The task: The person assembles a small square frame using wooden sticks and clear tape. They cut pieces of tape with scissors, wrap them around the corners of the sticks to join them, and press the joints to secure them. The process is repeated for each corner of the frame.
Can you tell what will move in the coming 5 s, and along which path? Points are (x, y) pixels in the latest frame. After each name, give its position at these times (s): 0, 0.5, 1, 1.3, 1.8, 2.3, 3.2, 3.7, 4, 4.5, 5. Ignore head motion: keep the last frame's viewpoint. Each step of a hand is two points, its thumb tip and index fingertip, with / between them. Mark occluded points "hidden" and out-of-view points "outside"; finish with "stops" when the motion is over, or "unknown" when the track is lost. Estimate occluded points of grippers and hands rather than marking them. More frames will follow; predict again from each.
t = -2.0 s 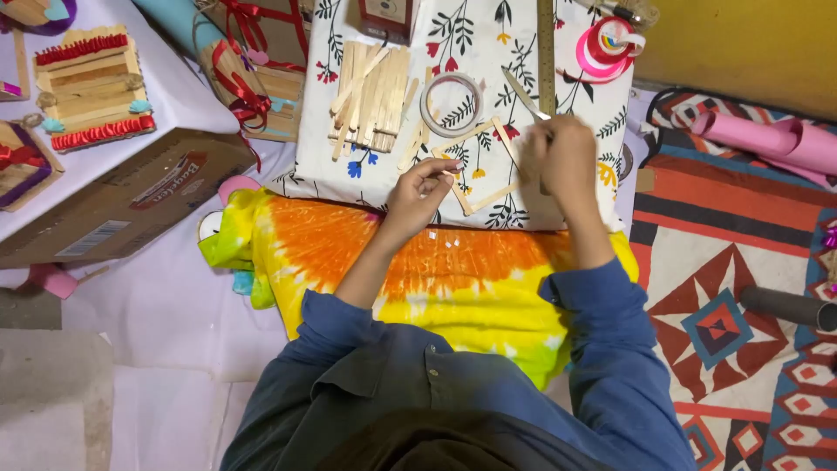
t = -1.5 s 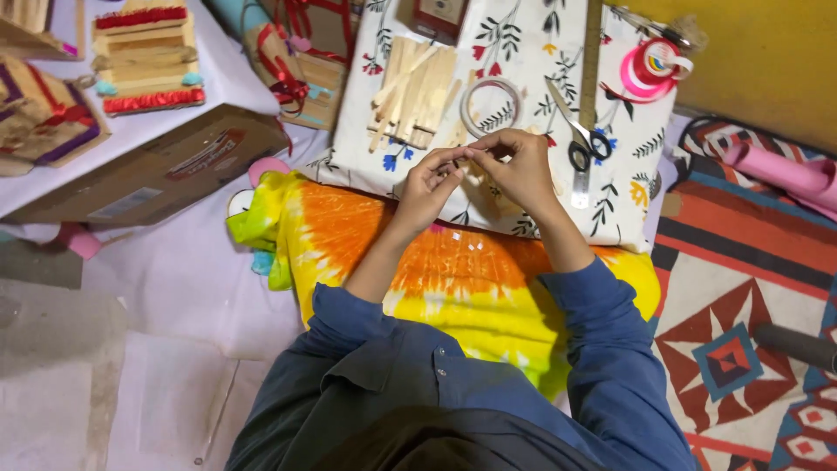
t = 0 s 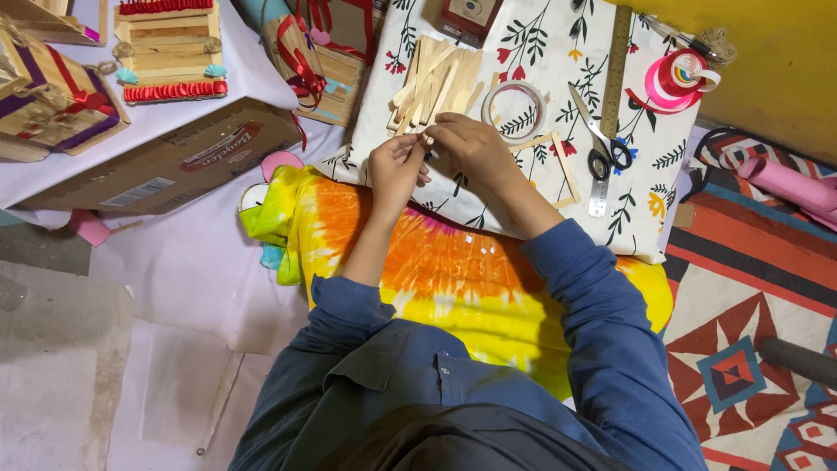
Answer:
roll of tape: (514, 113) (514, 113) (514, 113) (514, 113) (514, 113) (514, 113) (514, 113) (514, 113) (514, 113) (510, 110) (529, 128)
wooden craft stick: (439, 102) (472, 124) (532, 199) (553, 185) (579, 188) (583, 189) (569, 203) (541, 167) (543, 162) (543, 167) (558, 172)
left hand: (419, 144)/(421, 139) (436, 172)/(436, 166) (521, 179)/(522, 167) (534, 178)/(534, 167) (558, 177)/(560, 179) (560, 180)/(561, 182) (549, 194)/(556, 197) (519, 161)/(517, 158) (511, 156)/(503, 157) (521, 144)/(513, 137) (544, 164)/(534, 156)
right hand: (433, 132)/(430, 131) (499, 102)/(518, 70) (526, 167)/(550, 130) (572, 153)/(577, 148) (568, 167)/(562, 170) (573, 168)/(565, 174) (553, 171)/(555, 167) (548, 168)/(545, 152) (553, 176)/(551, 172) (562, 172)/(565, 168) (550, 153)/(556, 140)

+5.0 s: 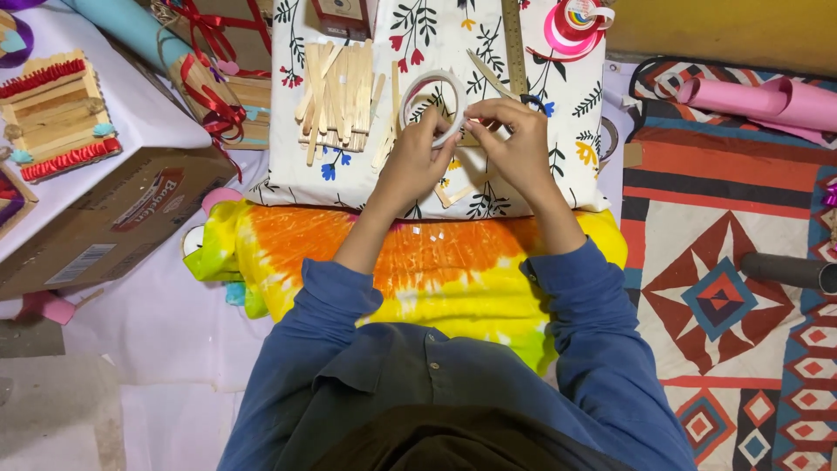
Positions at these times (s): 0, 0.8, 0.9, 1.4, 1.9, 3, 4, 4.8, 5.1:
black-handled scissors: (506, 92) (517, 99) (523, 102) (504, 155) (498, 152) (529, 128) (520, 153) (520, 129) (520, 129)
roll of tape: (432, 107) (422, 116) (426, 120) (441, 130) (448, 130) (422, 96) (410, 89) stops
left hand: (459, 139)/(448, 133) (436, 130)/(427, 97) (435, 138)/(433, 113) (443, 149)/(445, 129) (453, 151)/(445, 119) (440, 117)/(440, 96) (469, 136)/(468, 135) (486, 158)/(488, 157) (493, 175)/(499, 171)
right hand: (466, 126)/(466, 112) (534, 118)/(543, 112) (538, 127)/(548, 119) (532, 183)/(537, 159) (522, 180)/(528, 157) (554, 161)/(562, 137) (545, 174)/(550, 156) (507, 157)/(508, 148) (507, 173)/(507, 168)

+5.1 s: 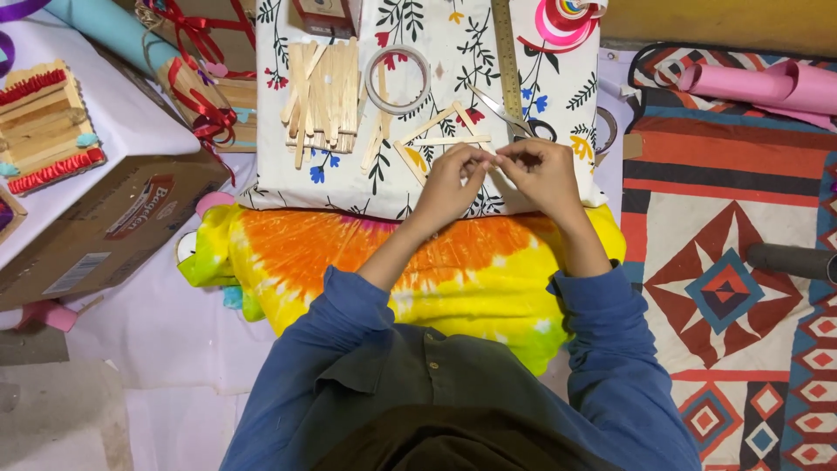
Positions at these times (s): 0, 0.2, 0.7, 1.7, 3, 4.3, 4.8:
wooden craft stick: (451, 140) (451, 140) (477, 135) (445, 153) (463, 164) (465, 164) (461, 154)
left hand: (486, 165)/(493, 161) (486, 171)/(499, 160) (486, 139)/(482, 140) (470, 163)/(471, 161) (465, 160)/(476, 181) (462, 163)/(477, 180) (458, 155)/(477, 169)
right hand: (501, 163)/(501, 158) (507, 162)/(508, 159) (525, 149)/(526, 145) (489, 158)/(484, 151) (482, 162)/(485, 157) (478, 146)/(510, 131) (472, 140)/(501, 119)

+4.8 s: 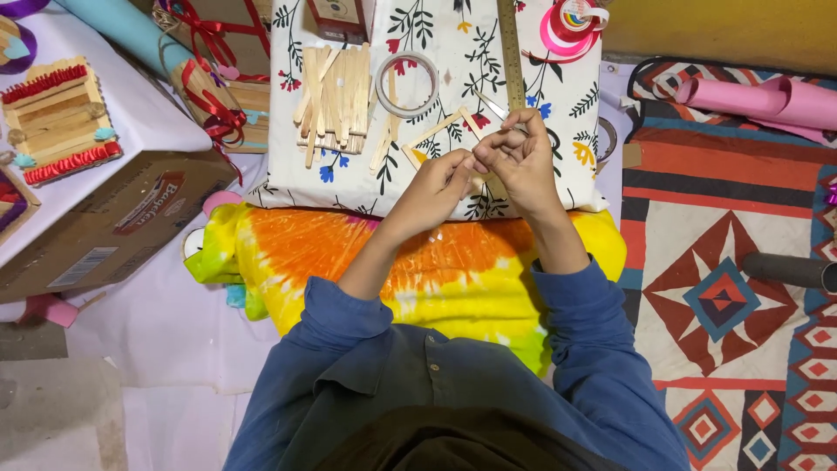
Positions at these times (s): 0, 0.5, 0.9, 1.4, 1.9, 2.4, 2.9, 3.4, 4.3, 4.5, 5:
wooden craft stick: (472, 160) (466, 153) (451, 137) (424, 134) (426, 140) stops
left hand: (466, 161)/(484, 175) (459, 157)/(479, 161) (467, 168)/(459, 146) (459, 147)/(462, 153) (459, 158)/(468, 166) stops
right hand: (479, 147)/(508, 128) (484, 135)/(515, 118) (498, 134)/(517, 130) (481, 154)/(489, 153) (476, 159)/(475, 157) (476, 161)/(472, 159) (479, 160)/(471, 162) stops

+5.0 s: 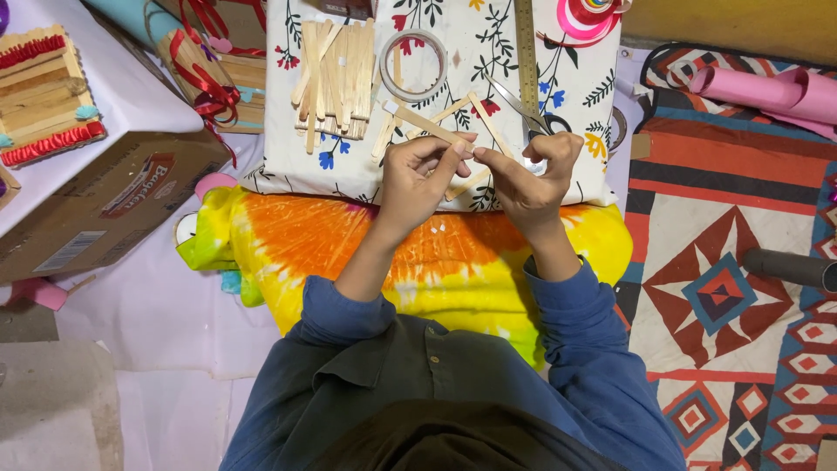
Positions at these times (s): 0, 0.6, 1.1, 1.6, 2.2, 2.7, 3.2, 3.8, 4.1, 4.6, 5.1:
wooden craft stick: (429, 126) (440, 135) (441, 136) (442, 137) (443, 140) (442, 140) (444, 140) (445, 139) (442, 141) (442, 141) (449, 146)
left hand: (461, 144)/(472, 154) (469, 152)/(478, 162) (470, 154)/(478, 164) (471, 156)/(481, 163) (472, 159)/(482, 168) (471, 158)/(481, 167) (473, 160)/(482, 169) (474, 159)/(481, 170) (473, 163)/(481, 173) stops
right hand: (486, 146)/(479, 151) (486, 150)/(493, 154) (489, 148)/(496, 156) (488, 147)/(498, 151) (494, 155)/(500, 161) (493, 155)/(498, 161) (495, 157)/(501, 163) (492, 154)/(488, 160) (487, 163)/(495, 163) (492, 162)/(493, 167) (492, 160)/(500, 166)

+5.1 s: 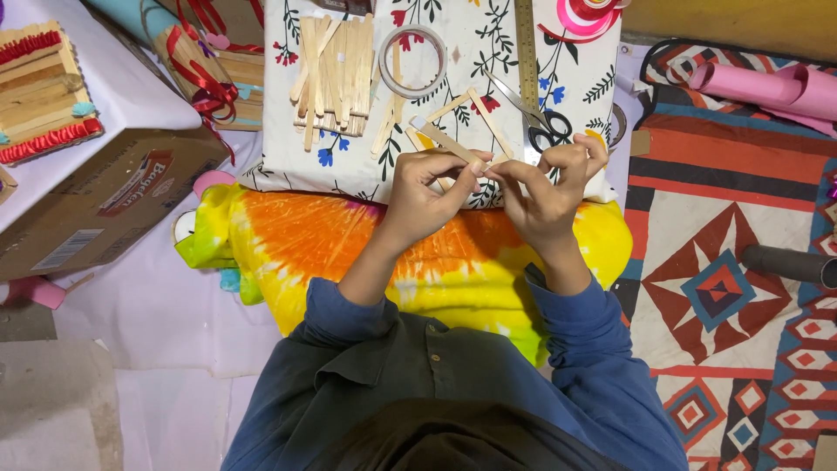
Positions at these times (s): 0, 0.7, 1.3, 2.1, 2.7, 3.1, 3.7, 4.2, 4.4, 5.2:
wooden craft stick: (450, 144) (451, 141) (464, 143) (459, 163) (459, 185) (463, 188) (463, 190) (463, 191) (462, 193) (459, 197)
left hand: (476, 165)/(485, 172) (478, 166)/(489, 176) (468, 171)/(469, 183) (462, 125)/(468, 119) (474, 148)/(478, 140) (477, 154)/(481, 146) (480, 158)/(484, 150) (480, 160)/(484, 155) (479, 161)/(483, 156) (473, 165)/(479, 160)
right hand: (493, 158)/(501, 163) (490, 166)/(507, 176) (519, 137)/(520, 126) (473, 118)/(480, 113) (489, 125)/(485, 124) (493, 130)/(489, 130) (495, 136)/(495, 138) (494, 140)/(496, 140) (493, 140)/(496, 140) (489, 148)/(504, 149)

